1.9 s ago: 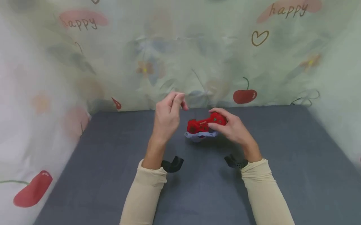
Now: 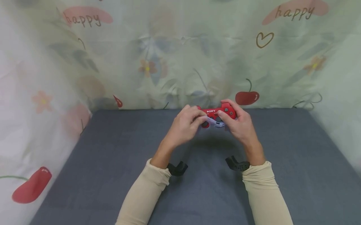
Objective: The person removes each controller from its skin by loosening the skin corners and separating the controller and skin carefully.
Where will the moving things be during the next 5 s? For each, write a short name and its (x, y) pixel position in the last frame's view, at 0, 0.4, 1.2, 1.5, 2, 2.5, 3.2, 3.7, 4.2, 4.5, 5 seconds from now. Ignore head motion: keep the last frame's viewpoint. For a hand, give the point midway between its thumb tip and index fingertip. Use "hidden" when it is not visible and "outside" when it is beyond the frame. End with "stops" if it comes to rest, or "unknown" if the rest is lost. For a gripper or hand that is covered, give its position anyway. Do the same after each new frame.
red game controller: (214, 115) (217, 114) (222, 111) (221, 107) (222, 106) (221, 108) (211, 110) (208, 107) (207, 106) (206, 108) (206, 110)
pale blue silicone controller skin: (214, 123) (217, 124) (222, 121) (220, 117) (220, 115) (218, 116) (210, 116) (207, 115) (207, 112) (206, 116) (207, 115)
left hand: (206, 119) (208, 122) (212, 124) (209, 118) (202, 112) (201, 114) (195, 118) (192, 121) (192, 119) (189, 124) (191, 124)
right hand: (219, 107) (222, 106) (230, 102) (230, 100) (232, 100) (232, 101) (221, 116) (223, 120) (221, 118) (220, 119) (221, 124)

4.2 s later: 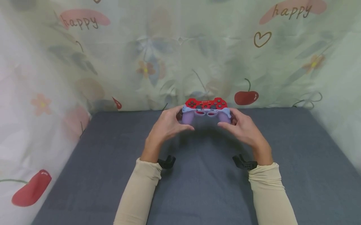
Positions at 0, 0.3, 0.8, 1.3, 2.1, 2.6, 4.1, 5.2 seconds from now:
red game controller: (206, 106) (204, 109) (205, 110) (205, 115) (208, 114) (208, 108) (207, 114) (202, 114)
pale blue silicone controller skin: (206, 112) (205, 116) (205, 115) (206, 121) (208, 119) (208, 114) (208, 119) (201, 120)
left hand: (190, 119) (188, 125) (189, 124) (188, 130) (187, 129) (192, 116) (188, 128) (187, 123)
right hand: (220, 119) (219, 120) (220, 124) (223, 127) (226, 127) (223, 121) (226, 129) (218, 130)

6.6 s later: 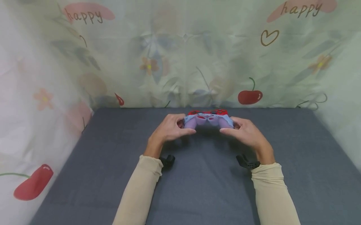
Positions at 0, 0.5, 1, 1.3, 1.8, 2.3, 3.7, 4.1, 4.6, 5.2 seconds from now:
red game controller: (208, 114) (206, 114) (206, 115) (206, 117) (206, 119) (205, 121) (215, 118) stops
pale blue silicone controller skin: (209, 119) (208, 121) (207, 123) (208, 125) (207, 128) (207, 130) (207, 134) stops
left hand: (188, 129) (187, 130) (188, 130) (188, 131) (189, 132) (188, 133) (199, 130) stops
right hand: (224, 130) (223, 131) (225, 131) (226, 132) (225, 134) (224, 137) (213, 140) stops

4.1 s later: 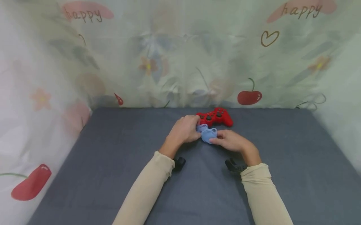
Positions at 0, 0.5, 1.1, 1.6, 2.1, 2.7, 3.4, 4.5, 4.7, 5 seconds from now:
right hand: (211, 141) (211, 140) (212, 143) (214, 143) (220, 140) (218, 135) (219, 133) (219, 132) (218, 132) (216, 134)

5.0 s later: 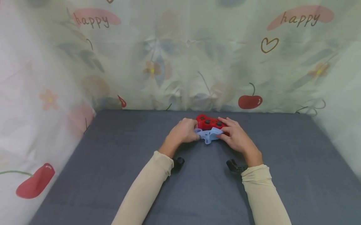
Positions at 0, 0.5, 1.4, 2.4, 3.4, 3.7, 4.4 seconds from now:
left hand: (195, 133) (194, 138) (201, 130) (202, 124) (203, 116) (200, 114) (200, 122)
right hand: (217, 137) (216, 137) (226, 139) (216, 131) (215, 135) (215, 133) (215, 130)

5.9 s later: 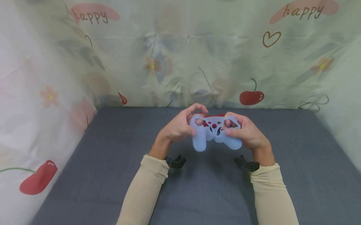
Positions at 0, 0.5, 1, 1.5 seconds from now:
pale blue silicone controller skin: (215, 129) (210, 138) (210, 130) (213, 144)
left hand: (203, 121) (205, 124) (202, 124) (200, 135)
right hand: (224, 129) (223, 136) (222, 130) (221, 136)

